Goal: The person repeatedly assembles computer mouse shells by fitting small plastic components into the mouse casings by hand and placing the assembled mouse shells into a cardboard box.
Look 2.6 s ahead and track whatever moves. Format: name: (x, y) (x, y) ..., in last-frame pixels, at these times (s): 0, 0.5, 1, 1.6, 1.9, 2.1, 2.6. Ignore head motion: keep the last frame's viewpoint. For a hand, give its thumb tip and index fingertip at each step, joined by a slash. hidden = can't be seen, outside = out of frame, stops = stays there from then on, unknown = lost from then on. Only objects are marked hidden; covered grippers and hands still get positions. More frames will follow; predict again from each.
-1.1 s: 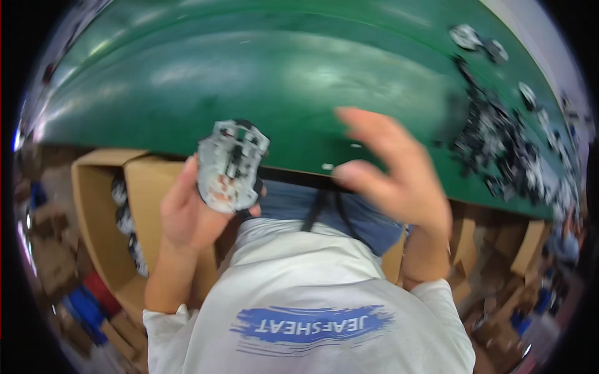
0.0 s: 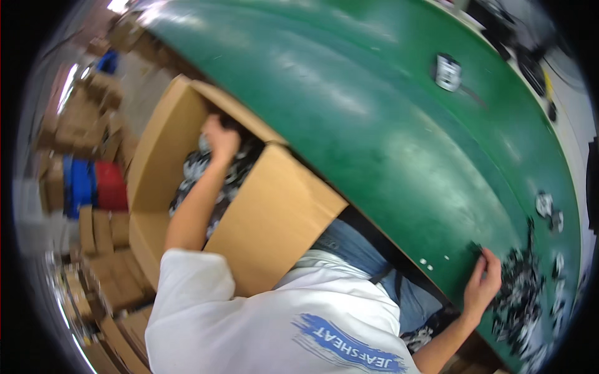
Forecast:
grey and black mouse shell: (447, 72) (448, 64) (452, 176) (448, 253) (443, 251) (445, 257) (441, 256)
small black plastic component: (476, 249) (463, 246) (460, 263) (458, 254) (456, 256) (455, 256) (449, 256)
left hand: (230, 124)/(220, 112) (460, 77)/(449, 43) (458, 151)/(471, 155) (452, 251)/(463, 234) (440, 270)/(455, 236) (437, 270)/(452, 238) (434, 263)/(451, 240)
right hand: (485, 259)/(488, 251) (470, 253)/(475, 251) (462, 266)/(473, 263) (460, 262)/(469, 261) (456, 267)/(466, 262) (458, 272)/(475, 260) (446, 274)/(470, 254)

